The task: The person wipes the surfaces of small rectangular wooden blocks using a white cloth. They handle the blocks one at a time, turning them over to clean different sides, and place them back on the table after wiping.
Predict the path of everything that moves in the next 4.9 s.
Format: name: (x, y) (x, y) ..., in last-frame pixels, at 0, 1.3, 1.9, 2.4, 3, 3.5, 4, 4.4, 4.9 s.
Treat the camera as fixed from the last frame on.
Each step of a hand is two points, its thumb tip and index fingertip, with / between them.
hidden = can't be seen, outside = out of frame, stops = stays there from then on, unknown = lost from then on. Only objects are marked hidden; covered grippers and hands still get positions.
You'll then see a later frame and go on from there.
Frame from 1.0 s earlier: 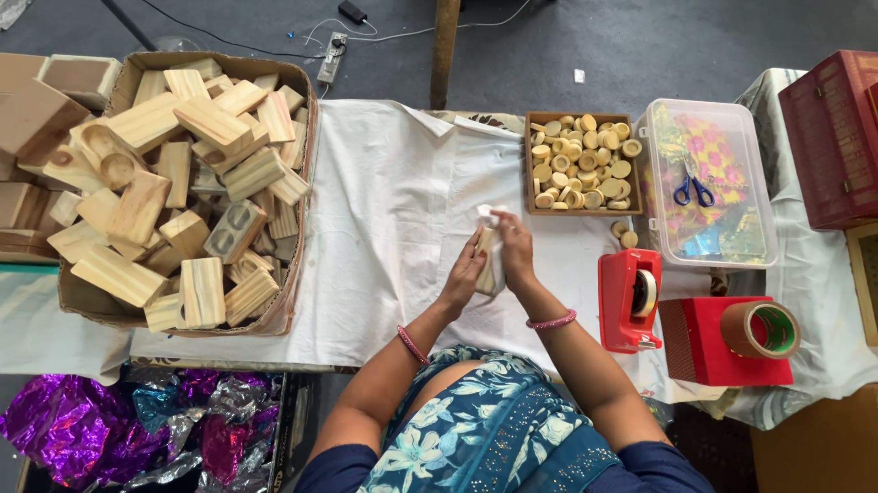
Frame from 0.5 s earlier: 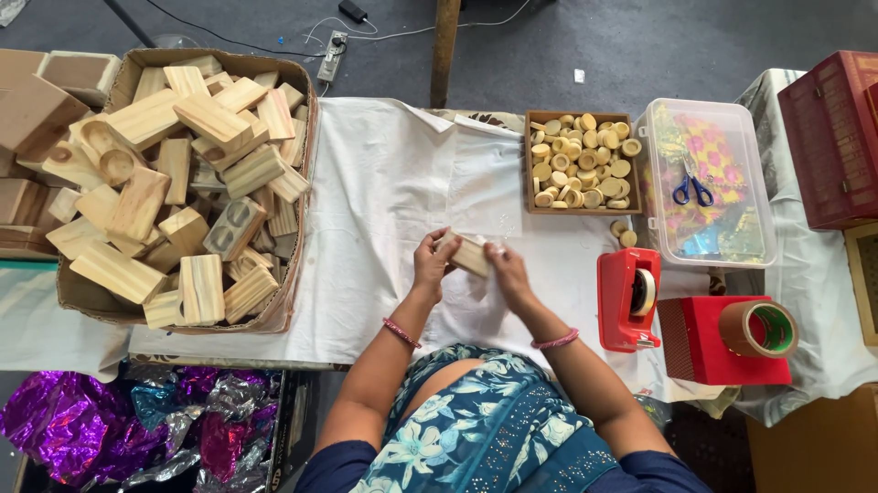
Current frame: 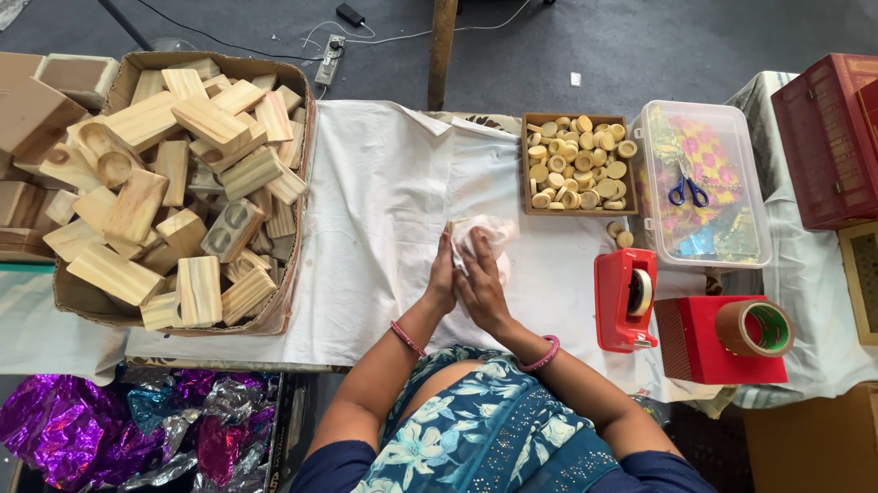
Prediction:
small rectangular wooden block: hidden hidden (474, 255) (490, 255) (484, 245) (479, 236) (471, 243) (477, 253) (461, 259)
small white wiping cloth: (486, 238) (507, 233) (491, 230) (519, 227) (503, 235) (492, 252) (490, 254) (494, 244) (481, 240)
left hand: (442, 234)/(461, 223) (453, 241)/(477, 240) (463, 244)/(465, 231) (487, 269)/(483, 244) (476, 251)/(480, 233) (470, 248)/(464, 222) (466, 245)/(456, 223) (477, 254)/(470, 227) (469, 255)/(465, 236)
right hand: (462, 268)/(465, 242) (474, 254)/(480, 227) (484, 235)/(480, 231) (515, 225)/(507, 226) (488, 249)/(493, 228) (489, 251)/(498, 237) (479, 259)/(496, 242) (491, 240)/(482, 241) (480, 254)/(473, 234)

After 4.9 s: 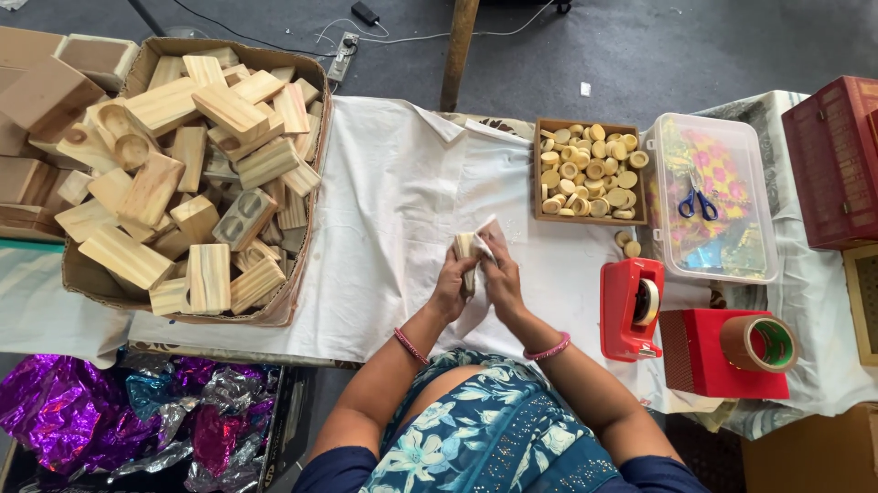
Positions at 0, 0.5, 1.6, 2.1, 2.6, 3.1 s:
small rectangular wooden block: (465, 260) (472, 279) hidden (482, 252) (486, 270) hidden
small white wiping cloth: (486, 242) (468, 239) (478, 245) (499, 243) (511, 250) (487, 244)
left hand: (473, 257)/(469, 238) (466, 254)/(456, 237) (445, 236)/(483, 245) (482, 258)/(471, 234) (489, 283)/(487, 260) (450, 247)/(476, 244)
right hand: (485, 256)/(478, 236) (475, 249)/(468, 236) (477, 283)/(468, 257) (502, 240)/(493, 238) (509, 242)/(505, 240) (468, 278)/(469, 251)

